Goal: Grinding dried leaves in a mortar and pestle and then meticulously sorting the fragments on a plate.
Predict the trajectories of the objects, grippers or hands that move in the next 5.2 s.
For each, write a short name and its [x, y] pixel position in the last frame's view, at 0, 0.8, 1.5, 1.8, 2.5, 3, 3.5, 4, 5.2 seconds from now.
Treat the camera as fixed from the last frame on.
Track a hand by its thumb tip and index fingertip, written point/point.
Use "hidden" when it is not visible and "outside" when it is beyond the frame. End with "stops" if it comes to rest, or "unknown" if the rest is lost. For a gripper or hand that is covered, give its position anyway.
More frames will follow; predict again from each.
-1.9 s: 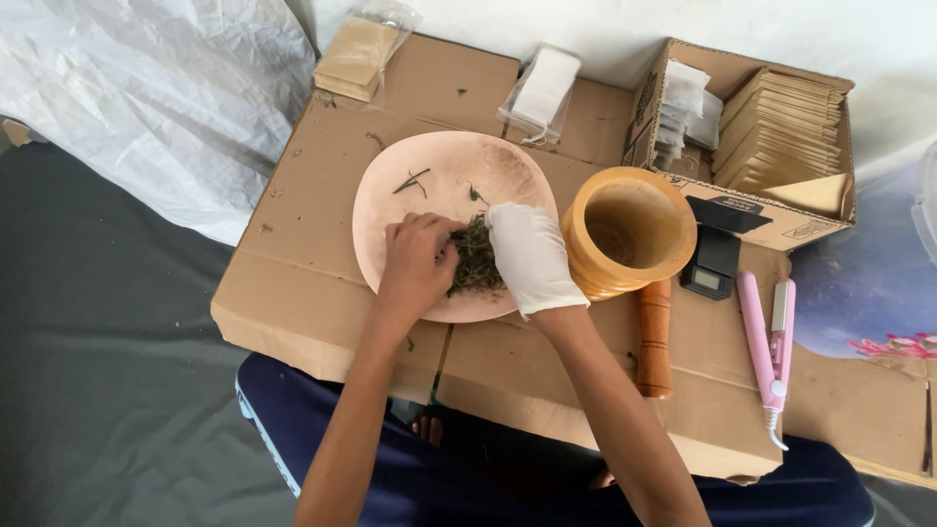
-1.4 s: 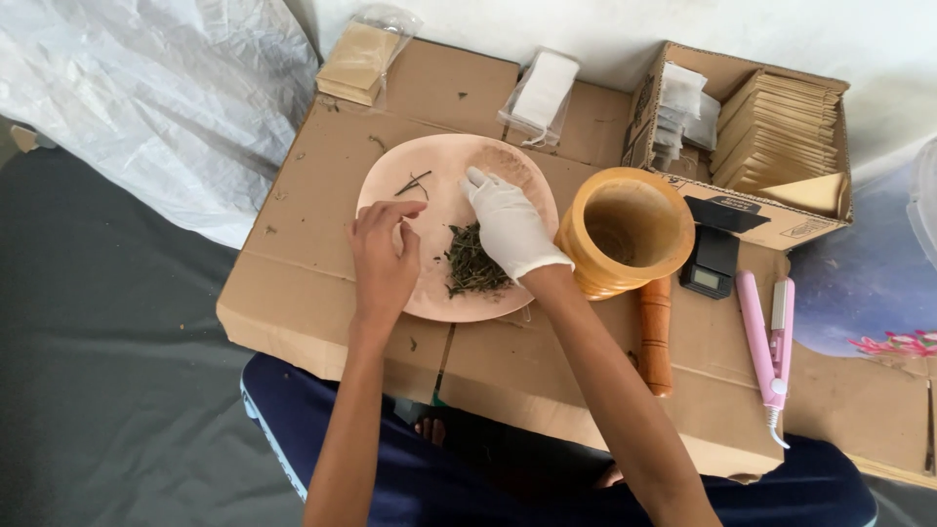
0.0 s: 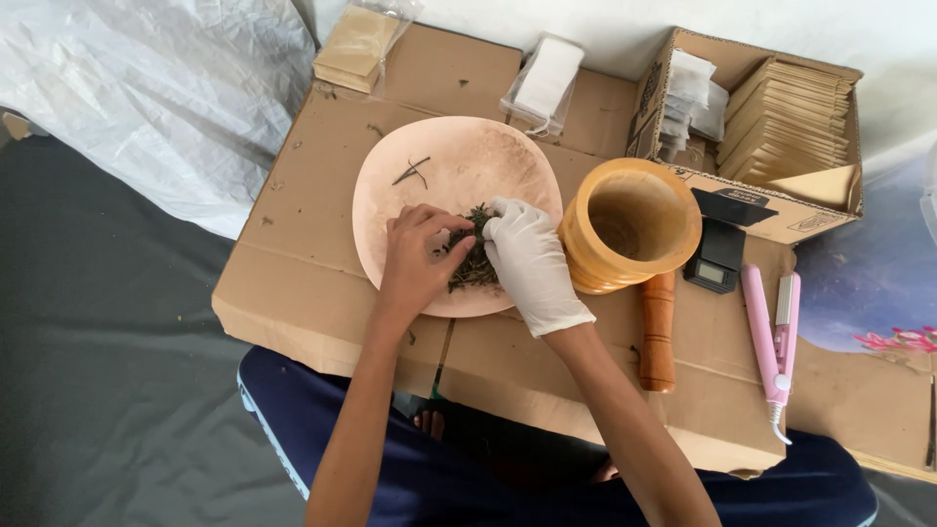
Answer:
left hand: [475, 235]/[474, 226] [479, 237]/[475, 235] [477, 243]/[474, 239] [475, 238]/[479, 242] [470, 234]/[481, 242] [472, 232]/[484, 242] [469, 231]/[483, 243] [457, 227]/[474, 243] [466, 225]/[472, 234]
right hand: [487, 242]/[492, 236] [488, 235]/[486, 218] [477, 239]/[477, 225] [481, 234]/[480, 223] [484, 233]/[482, 223] [479, 235]/[483, 226] [482, 232]/[484, 228] [498, 222]/[492, 222] [480, 227]/[483, 220]

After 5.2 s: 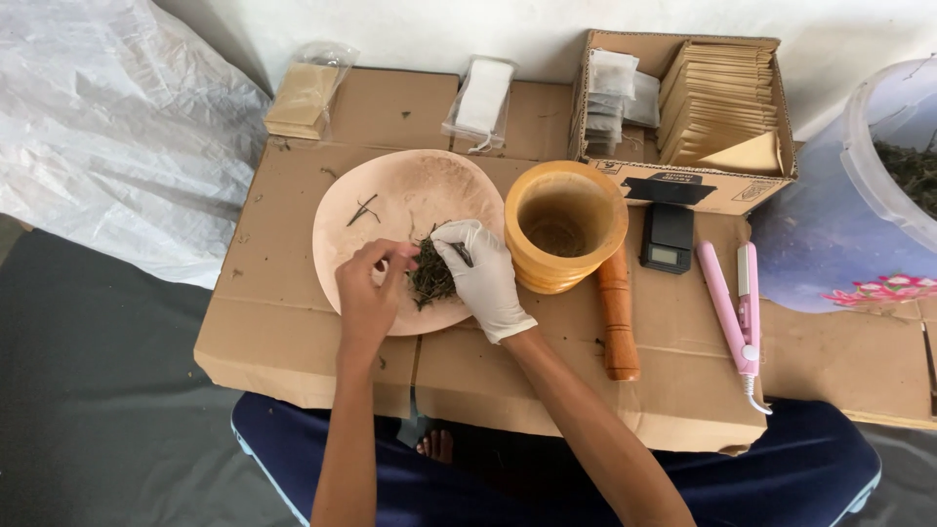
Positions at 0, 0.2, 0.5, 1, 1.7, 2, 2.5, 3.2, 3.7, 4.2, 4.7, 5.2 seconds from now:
left hand: [411, 244]/[420, 252] [391, 237]/[405, 253] [354, 228]/[355, 229] [351, 228]/[343, 214] [422, 244]/[419, 242] [426, 244]/[423, 242] [422, 240]/[420, 239] [399, 248]/[401, 247] [418, 255]/[420, 254] [407, 253]/[406, 252] [414, 253]/[416, 251] [413, 256]/[414, 254]

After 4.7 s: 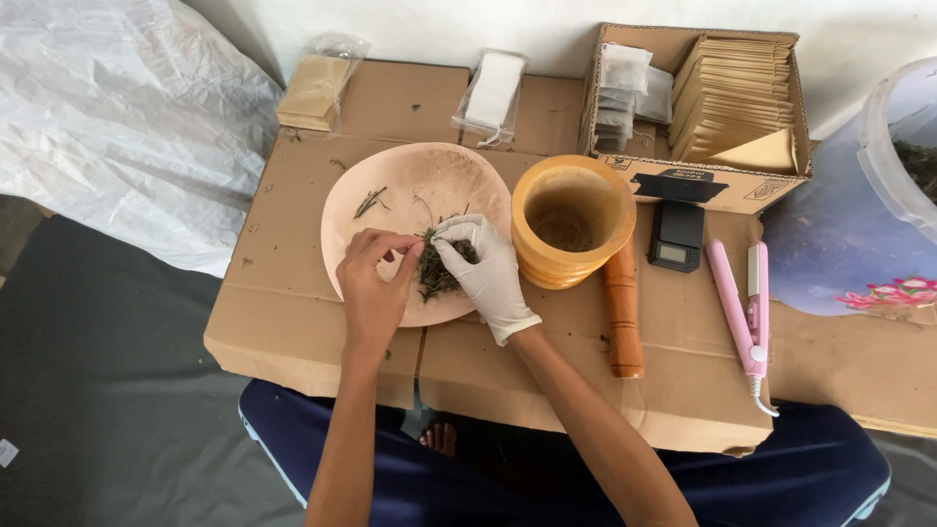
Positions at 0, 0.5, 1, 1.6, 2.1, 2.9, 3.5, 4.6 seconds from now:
thin pale curved stem: [423, 203] [423, 203] [423, 203] [423, 203] [423, 203] [413, 194] [405, 187] hidden
left hand: [422, 245]/[424, 243] [421, 247]/[421, 246] [427, 254]/[426, 252] [413, 251]/[411, 251] [351, 215]/[351, 212] [425, 217]/[433, 211] [395, 199]/[400, 193] [346, 206]/[344, 199]
right hand: [432, 248]/[435, 240] [430, 251]/[428, 233] [432, 253]/[434, 244] [438, 239]/[441, 235] [439, 253]/[439, 247] [470, 245]/[451, 221] [465, 244]/[449, 221] [454, 232]/[447, 221]

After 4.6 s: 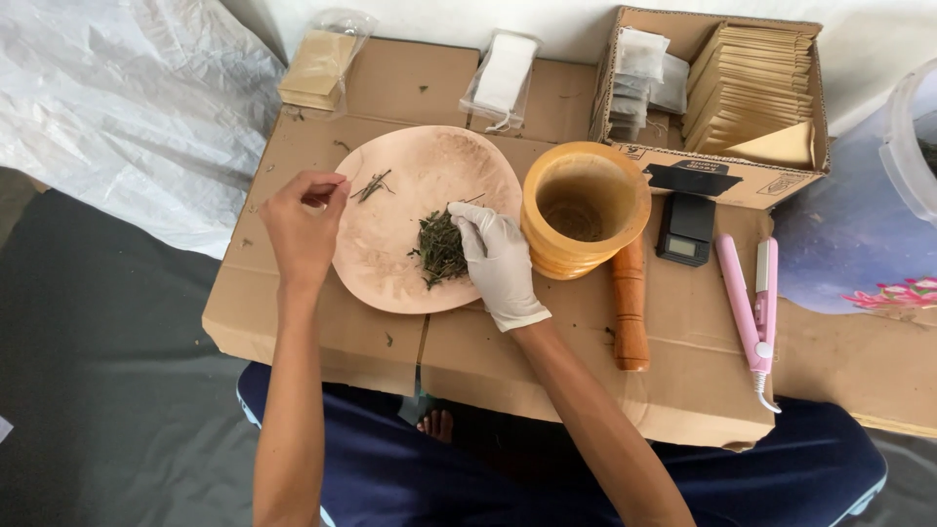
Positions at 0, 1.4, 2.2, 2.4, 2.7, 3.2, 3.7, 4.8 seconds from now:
left hand: [349, 190]/[348, 182] [439, 226]/[429, 227] [436, 218]/[437, 222] [435, 220]/[442, 215] [441, 235]/[443, 233] [428, 222]/[435, 206] [432, 275]/[430, 260] [444, 252]/[434, 250]
right hand: [461, 219]/[454, 208] [465, 222]/[458, 197] [457, 221]/[450, 214] [457, 219]/[451, 213] [462, 217]/[454, 211] [468, 222]/[458, 205] [447, 255]/[432, 234] [444, 233]/[443, 220]

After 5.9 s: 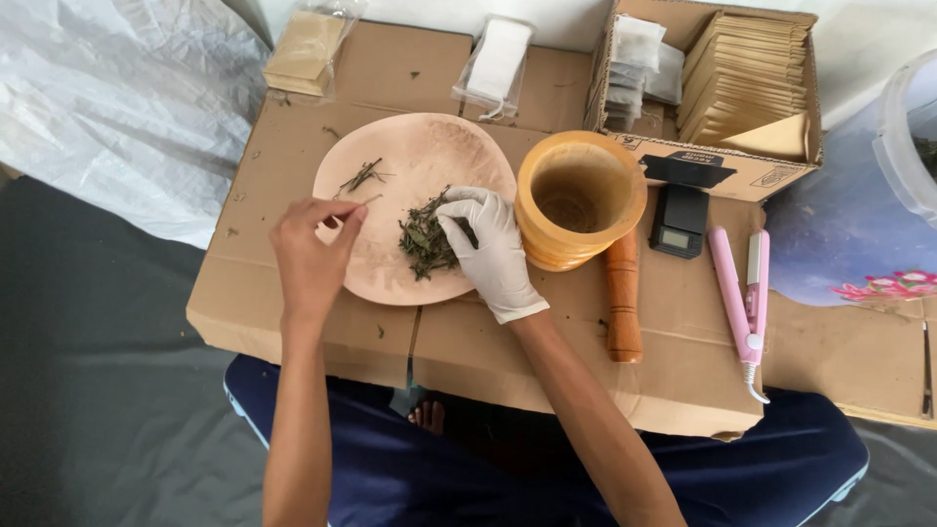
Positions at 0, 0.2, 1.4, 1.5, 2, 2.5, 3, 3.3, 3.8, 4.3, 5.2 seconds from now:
short dried stem: [367, 201] [357, 179] hidden hidden hidden hidden hidden hidden hidden hidden hidden
left hand: [366, 212]/[359, 212] [349, 193]/[344, 191] [448, 248]/[442, 249] [446, 234]/[440, 235] [442, 221]/[439, 220] [447, 226]/[443, 218] [429, 220]/[436, 212] [434, 223]/[436, 210] [422, 220]/[427, 202] [436, 216]/[440, 216] [421, 213]/[419, 216]
right hand: [436, 220]/[437, 214] [436, 222]/[436, 217] [451, 219]/[445, 203] [451, 219]/[445, 203] [446, 222]/[437, 209] [450, 218]/[444, 207] [454, 216]/[447, 208] [454, 212]/[448, 207] [462, 209]/[453, 208] [448, 218]/[442, 198] [431, 235]/[440, 195]

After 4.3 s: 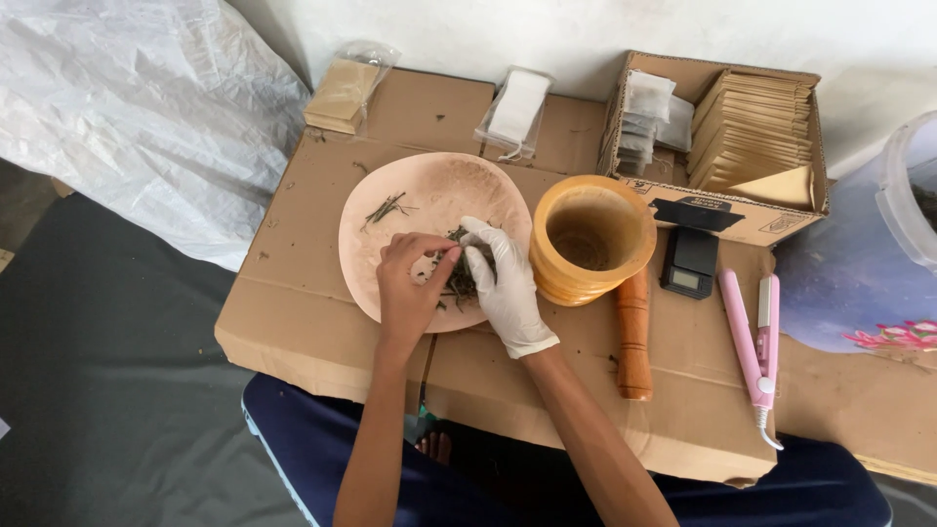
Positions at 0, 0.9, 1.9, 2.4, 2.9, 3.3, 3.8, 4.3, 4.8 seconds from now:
left hand: [459, 244]/[462, 245] [444, 241]/[442, 244] [431, 243]/[427, 245] [445, 249]/[441, 246] [459, 261]/[453, 251] [378, 219]/[376, 217] [391, 219]/[384, 205] [458, 244]/[454, 241] [454, 248]/[449, 243]
right hand: [469, 247]/[465, 228] [452, 262]/[461, 225] [455, 252]/[456, 246] [457, 254]/[452, 239] [461, 247]/[461, 245] [463, 247]/[459, 238] [472, 241]/[464, 230] [481, 241]/[471, 220] [457, 249]/[457, 237]

